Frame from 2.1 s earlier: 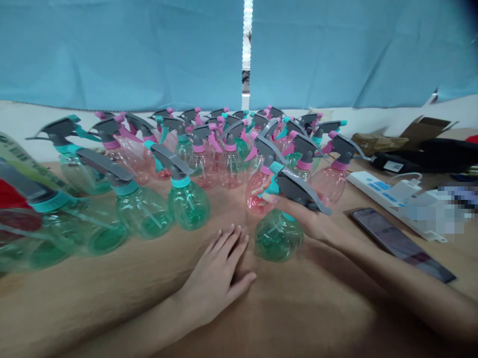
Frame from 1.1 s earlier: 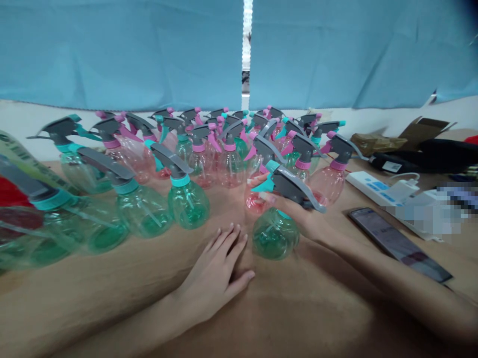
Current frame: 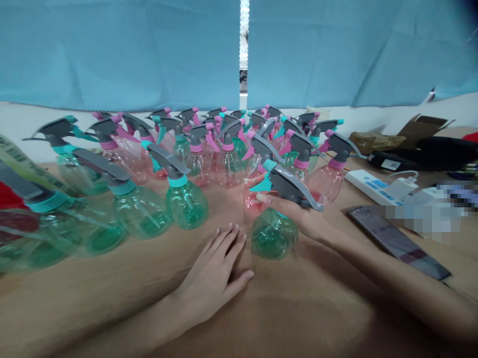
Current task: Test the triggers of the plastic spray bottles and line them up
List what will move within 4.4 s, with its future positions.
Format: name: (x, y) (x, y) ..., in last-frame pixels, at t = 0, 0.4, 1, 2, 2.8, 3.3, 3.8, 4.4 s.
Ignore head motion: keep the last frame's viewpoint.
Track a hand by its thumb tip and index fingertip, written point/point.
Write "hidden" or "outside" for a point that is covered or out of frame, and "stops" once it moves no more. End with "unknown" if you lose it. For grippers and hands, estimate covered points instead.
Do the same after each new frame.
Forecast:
right hand: (261, 201)/(259, 197) (259, 201)/(264, 205) (261, 201)/(265, 200) (260, 201)/(253, 185) (260, 201)/(254, 185) (260, 202)/(264, 197) (260, 200)/(269, 202) (262, 203)/(268, 201)

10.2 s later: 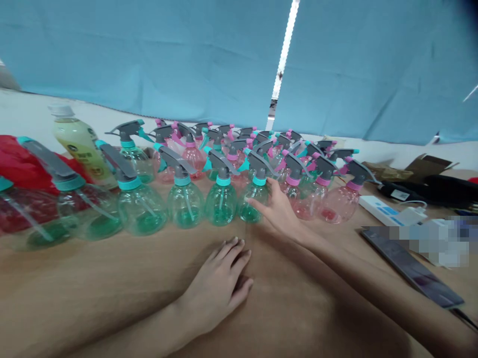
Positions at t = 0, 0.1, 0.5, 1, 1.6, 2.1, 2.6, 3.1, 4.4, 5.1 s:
pink spray bottle: (288, 187) (288, 187) (288, 187) (286, 191) (292, 200) (307, 240) (319, 250) (328, 251) (301, 219) (307, 222)
left hand: (249, 279)/(251, 255) (250, 279)/(252, 255) (250, 278)/(251, 254) (262, 262)/(261, 243) (274, 257)/(272, 233) (313, 274)/(292, 218) (322, 286)/(308, 230) unknown
right hand: (248, 199)/(262, 178) (248, 198)/(261, 177) (282, 208)/(289, 189) (286, 188)/(297, 178) (289, 197)/(296, 192) (312, 240)/(316, 228) (317, 232)/(311, 213) (317, 218)/(303, 208) (293, 195)/(287, 190) (302, 192)/(300, 204)

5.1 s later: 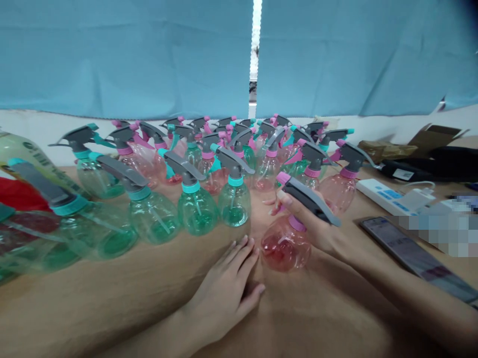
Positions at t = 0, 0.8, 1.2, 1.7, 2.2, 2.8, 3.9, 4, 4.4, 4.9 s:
right hand: (278, 197)/(280, 211) (273, 205)/(267, 199) (274, 205)/(266, 198) (273, 208)/(266, 195) (273, 205)/(269, 202) (277, 201)/(278, 206) (274, 205)/(267, 197) stops

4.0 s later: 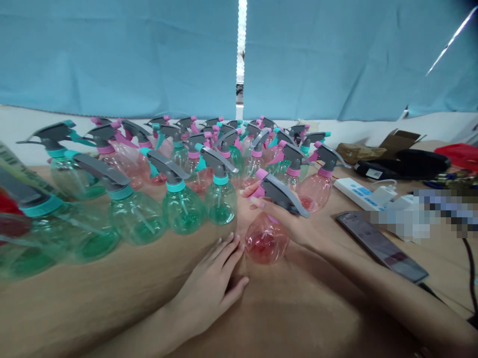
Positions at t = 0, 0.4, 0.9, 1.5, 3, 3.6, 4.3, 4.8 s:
right hand: (254, 203)/(249, 195) (254, 204)/(249, 194) (255, 202)/(249, 193) (258, 199)/(261, 204) (253, 204)/(250, 193) (254, 204)/(249, 190) (254, 203)/(250, 192) (254, 199)/(254, 197)

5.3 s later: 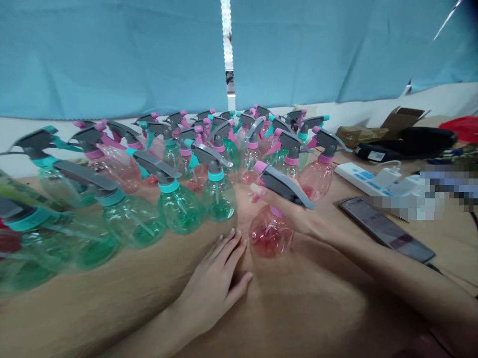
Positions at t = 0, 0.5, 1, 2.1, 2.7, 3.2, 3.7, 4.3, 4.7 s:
pink spray bottle: (272, 221) (269, 219) (269, 219) (269, 220) (268, 221) (269, 220) (270, 223) (265, 211) (257, 188)
right hand: (254, 191)/(260, 197) (252, 195)/(247, 183) (254, 194)/(249, 185) (253, 203)/(254, 203) (253, 201)/(252, 195) (261, 203)/(249, 191) (248, 217)/(252, 195) (264, 232)/(272, 198) (252, 201)/(261, 175)

